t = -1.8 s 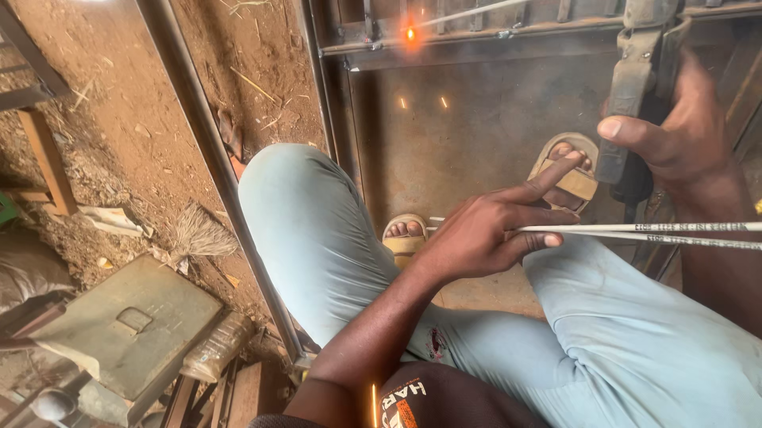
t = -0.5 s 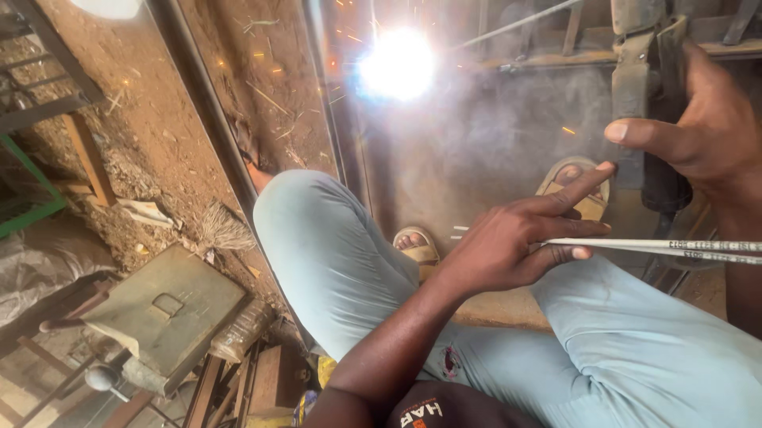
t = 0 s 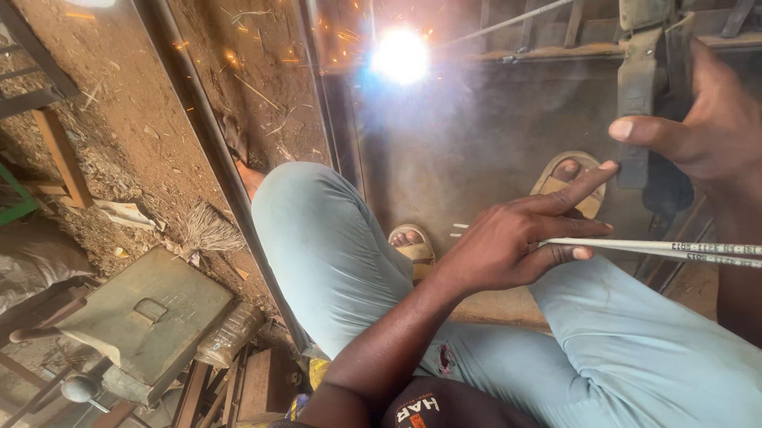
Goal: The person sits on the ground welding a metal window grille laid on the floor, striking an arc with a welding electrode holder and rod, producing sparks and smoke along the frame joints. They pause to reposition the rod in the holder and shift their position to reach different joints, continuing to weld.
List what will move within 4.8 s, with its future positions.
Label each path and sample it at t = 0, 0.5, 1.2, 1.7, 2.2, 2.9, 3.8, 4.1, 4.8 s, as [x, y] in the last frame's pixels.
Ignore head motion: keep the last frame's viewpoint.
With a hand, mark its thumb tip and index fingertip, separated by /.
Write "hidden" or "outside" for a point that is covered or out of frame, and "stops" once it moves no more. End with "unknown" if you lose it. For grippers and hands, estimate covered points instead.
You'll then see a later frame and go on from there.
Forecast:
black welding electrode holder: [655, 101] [646, 113] [658, 150] [680, 145] [684, 138] [684, 133] [679, 130] stops
bunch of spare welding rods: [637, 246] [625, 253] [611, 281] [619, 283] [628, 271] [631, 258] stops
single welding rod: [510, 23] [496, 27] [565, 46] [539, 37] [540, 34] [532, 33] stops
left hand: [590, 262]/[604, 238] [575, 267]/[588, 243] [565, 285]/[573, 273] [575, 294]/[591, 276] [581, 283]/[593, 265] [587, 274]/[600, 252] [590, 272]/[607, 252] stops
right hand: [621, 130]/[631, 56] [610, 137]/[628, 59] [622, 181]/[657, 116] [641, 161]/[671, 99] [642, 151]/[666, 82] [645, 143]/[669, 70] [640, 138]/[666, 69] [640, 140]/[661, 68] [637, 144]/[661, 71]

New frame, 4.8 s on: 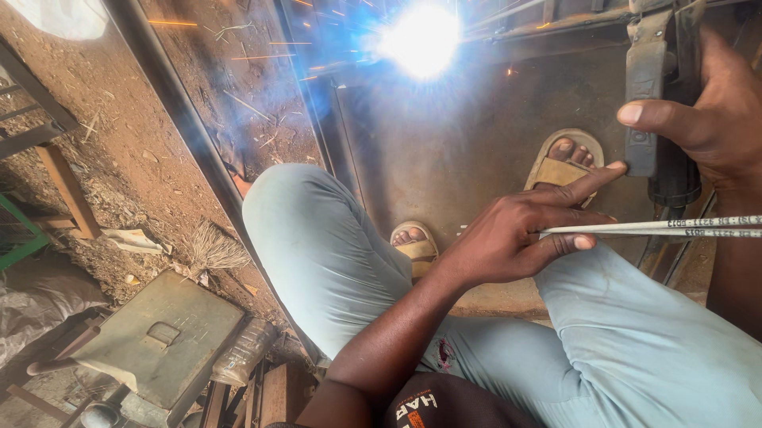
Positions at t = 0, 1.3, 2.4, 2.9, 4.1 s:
black welding electrode holder: [663, 95] [705, 101] [725, 79] stops
bunch of spare welding rods: [637, 228] [654, 256] [660, 224] stops
left hand: [592, 250]/[608, 226] [609, 273]/[624, 252] [639, 248]/[651, 223] [637, 251]/[655, 225] [633, 246]/[652, 222]
right hand: [625, 111]/[642, 36] [663, 117]/[685, 61] [678, 88]/[672, 57] [677, 81]/[671, 60] [676, 81]/[660, 56]

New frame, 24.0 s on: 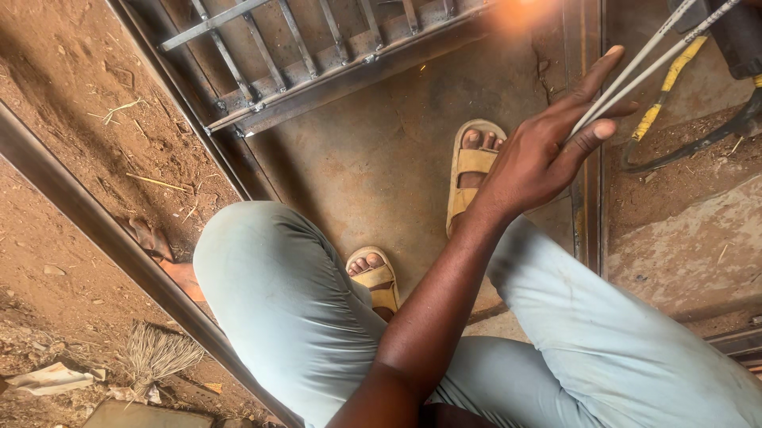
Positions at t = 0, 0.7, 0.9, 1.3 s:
black welding electrode holder: hidden hidden [704, 48] [537, 34]
bunch of spare welding rods: [643, 65] [650, 57] outside outside
left hand: [613, 130]/[622, 105] [607, 128]/[620, 106] [545, 47]/[563, 51] [490, 33]/[499, 35]

